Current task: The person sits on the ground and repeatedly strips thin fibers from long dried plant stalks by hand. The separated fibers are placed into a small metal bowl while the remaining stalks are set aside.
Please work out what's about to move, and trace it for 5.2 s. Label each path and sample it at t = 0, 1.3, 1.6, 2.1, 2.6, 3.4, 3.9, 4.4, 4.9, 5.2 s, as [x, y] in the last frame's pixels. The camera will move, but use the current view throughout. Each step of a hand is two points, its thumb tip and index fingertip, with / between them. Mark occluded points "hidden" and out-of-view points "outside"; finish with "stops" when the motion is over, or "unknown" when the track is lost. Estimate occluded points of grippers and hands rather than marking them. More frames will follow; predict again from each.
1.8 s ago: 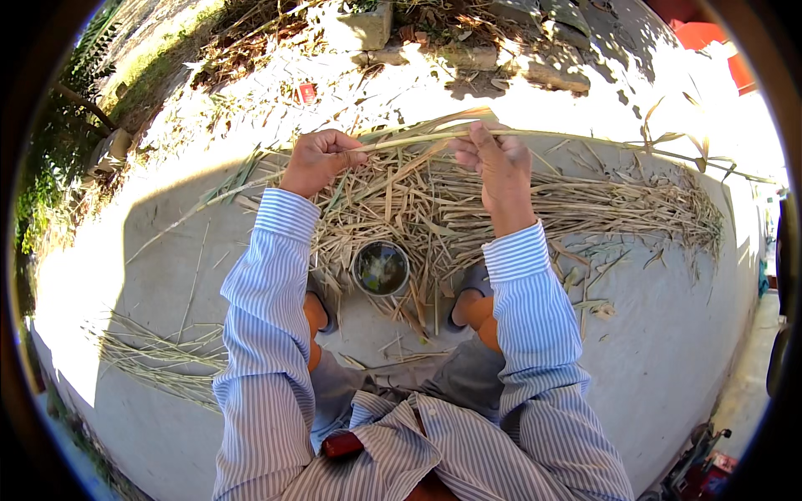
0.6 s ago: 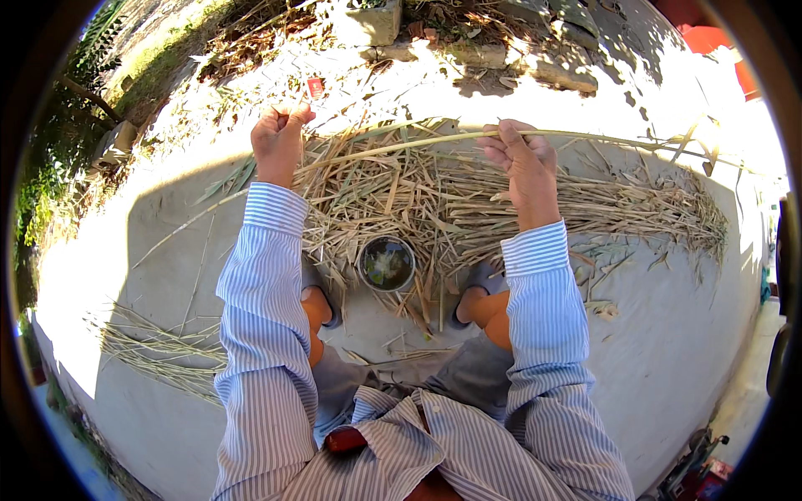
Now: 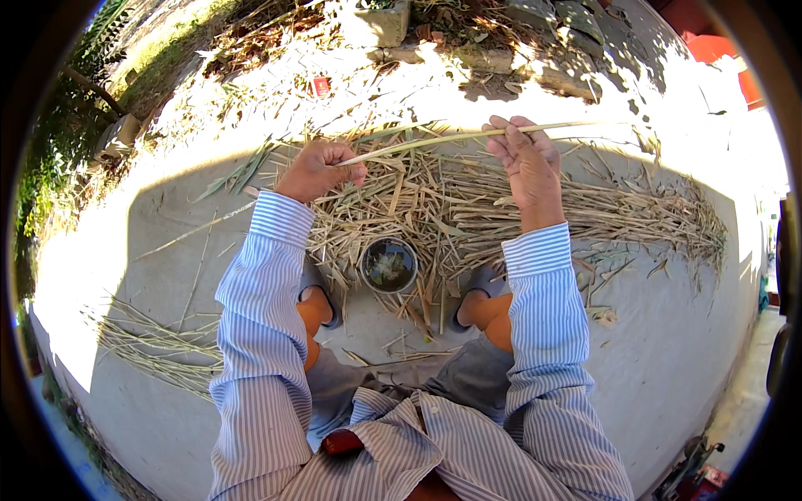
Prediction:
long greenish plant stalk: [420, 143] [441, 142] [442, 147] [415, 151] [418, 145] [415, 150] [405, 139] [396, 130] [417, 137] [408, 116]
left hand: [362, 165]/[360, 167] [410, 155]/[407, 151] [421, 140]/[418, 141] [375, 169]/[372, 168] [366, 158]/[366, 159] [386, 166]/[380, 159] [247, 111]/[251, 118] [347, 144]/[342, 136] [392, 146]/[387, 141] [322, 131]/[317, 127]
right hand: [514, 125]/[511, 119] [488, 127]/[480, 133] [467, 136]/[457, 138] [482, 128]/[473, 131] [478, 125]/[469, 124] [490, 125]/[481, 126] [509, 127]/[498, 133] [509, 121]/[497, 127] [475, 122]/[468, 123] [494, 125]/[487, 114]

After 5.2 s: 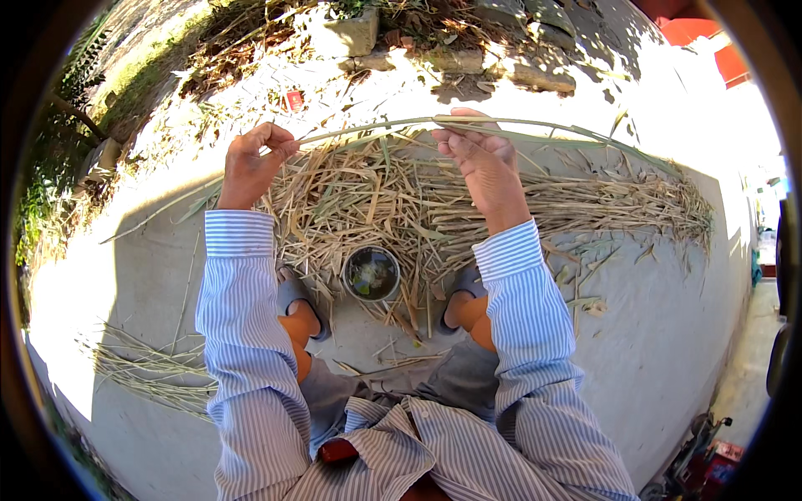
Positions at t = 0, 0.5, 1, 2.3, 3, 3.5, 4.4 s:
long greenish plant stalk: [376, 125] [397, 143] [374, 154] [355, 165] [342, 154] [340, 155] [331, 159]
left hand: [294, 146]/[289, 142] [391, 149]/[387, 139] [345, 117]/[342, 114] [287, 136]/[274, 138] [269, 132]/[262, 131] [320, 165]/[317, 166] [376, 156]/[368, 142]
right hand: [461, 127]/[454, 116] [432, 136]/[422, 138] [433, 140]/[424, 142] [472, 130]/[462, 133] [452, 121]/[442, 130] [459, 125]/[450, 117] [411, 132]/[400, 132]

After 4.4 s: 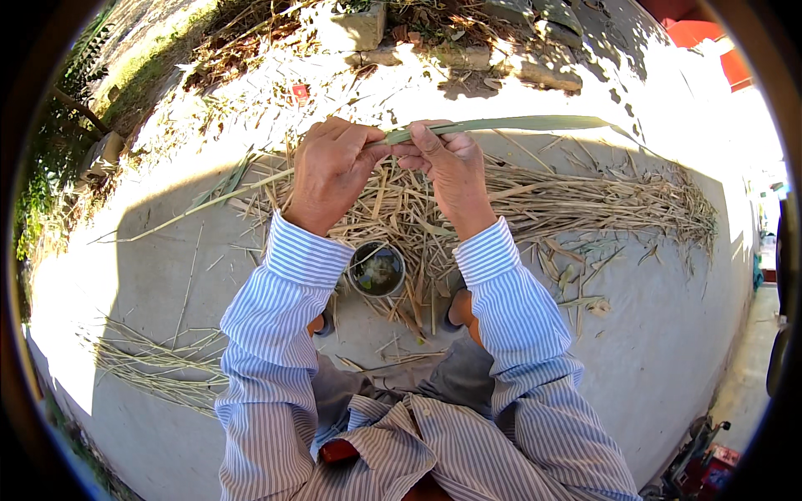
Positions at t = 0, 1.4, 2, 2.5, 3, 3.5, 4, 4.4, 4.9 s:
long greenish plant stalk: [338, 153] [316, 175] [306, 175] [288, 176] [277, 185] [279, 193] [284, 201] [252, 184] [274, 173]
left hand: [384, 151]/[376, 136] [355, 160]/[353, 157] [190, 120]/[194, 124] [312, 173]/[305, 170] [359, 158]/[355, 157] [371, 156]/[370, 155] [255, 130]/[243, 132] [339, 156]/[329, 154] [383, 143]/[377, 137]
right hand: [420, 127]/[408, 127] [427, 122]/[421, 130] [452, 123]/[445, 131] [455, 111]/[445, 120] [435, 114]/[427, 121] [425, 128]/[421, 132] [458, 132]/[451, 132] [461, 118]/[448, 121] [438, 124]/[421, 130]

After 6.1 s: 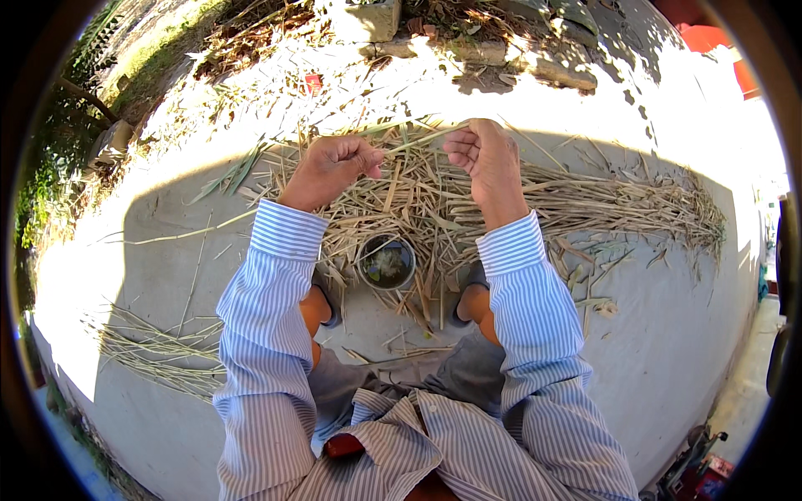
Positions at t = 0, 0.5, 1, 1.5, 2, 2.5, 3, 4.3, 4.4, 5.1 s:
long greenish plant stalk: [269, 204] [237, 200] [195, 246] [164, 359] [179, 371] hidden hidden hidden hidden hidden
long tan dried stalk: hidden hidden hidden hidden hidden hidden hidden [549, 220] [550, 219] [577, 199]
left hand: [378, 155]/[373, 161] [374, 157]/[363, 155] [296, 203]/[291, 193] [208, 339]/[200, 341] [203, 376]/[198, 371] [290, 224]/[284, 214] [372, 270]/[371, 258] [394, 247]/[398, 243] [398, 247]/[398, 243] [473, 190]/[476, 171]
right hand: [476, 119]/[460, 127] [448, 123]/[440, 133] [428, 131]/[423, 141] [402, 163]/[405, 164] [429, 160]/[430, 159] [585, 203]/[577, 200] [508, 304]/[504, 306] [548, 218]/[552, 221] [549, 218]/[553, 221] [593, 193]/[587, 197]

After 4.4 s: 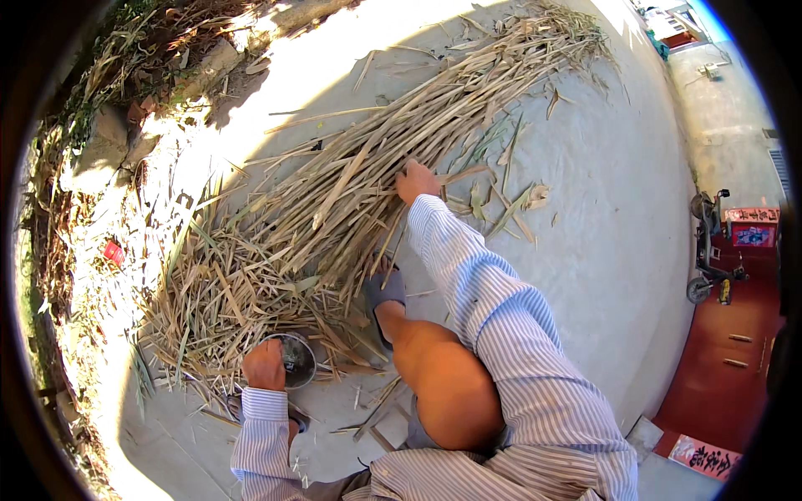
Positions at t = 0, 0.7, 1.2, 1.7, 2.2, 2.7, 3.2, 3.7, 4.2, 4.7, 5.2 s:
long tan dried stalk: [403, 173] [395, 166] [234, 238] [136, 400] [149, 371] [143, 368] [150, 368] [130, 381] [133, 367] [124, 379] [138, 376]
left hand: [280, 350]/[276, 345] [240, 340]/[217, 328] [105, 445]/[102, 451] [147, 456]/[134, 459] [154, 412]/[141, 412] [152, 412]/[143, 402] [90, 423]/[96, 419] [138, 397]/[121, 394] [143, 399]/[131, 400] [133, 412]/[120, 412] [141, 405]/[124, 403]
right hand: [401, 173]/[408, 172] [413, 140]/[409, 149] [342, 120]/[321, 127] [126, 310]/[160, 282] [133, 335]/[157, 312] [142, 292]/[147, 276] [139, 301]/[142, 282] [125, 300]/[134, 282] [121, 320]/[132, 301] [122, 305]/[133, 290] [131, 285]/[153, 277]

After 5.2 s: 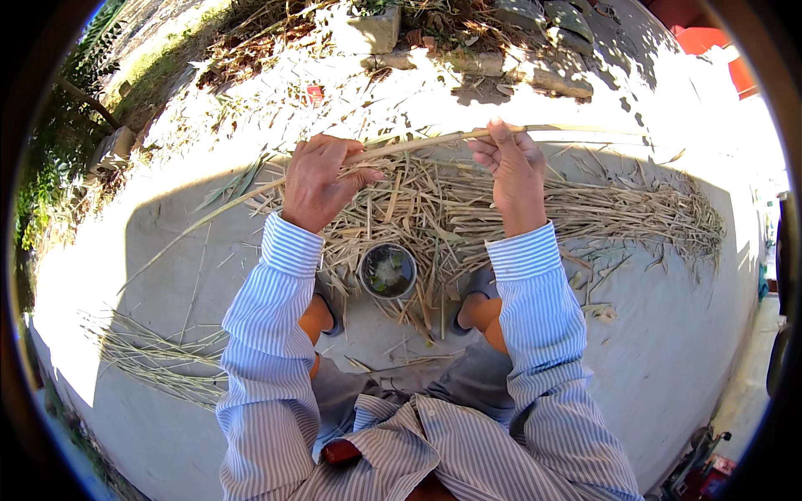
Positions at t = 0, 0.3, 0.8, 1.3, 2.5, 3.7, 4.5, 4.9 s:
long tan dried stalk: [407, 145] [408, 149] [408, 143] [374, 145] [411, 154] [407, 147] [415, 152] [391, 155]
left hand: [367, 159]/[351, 144] [370, 170]/[360, 160] [267, 130]/[263, 137] [322, 163]/[315, 159] [348, 155]/[330, 137] [377, 165]/[369, 153] [328, 138]/[327, 138] [277, 134]/[256, 128]
right hand: [499, 119]/[486, 128] [488, 119]/[478, 130] [510, 123]/[501, 120] [544, 123]/[535, 121] [492, 122]/[484, 127] [453, 128]/[442, 138] [506, 126]/[492, 123] [512, 125]/[498, 126]

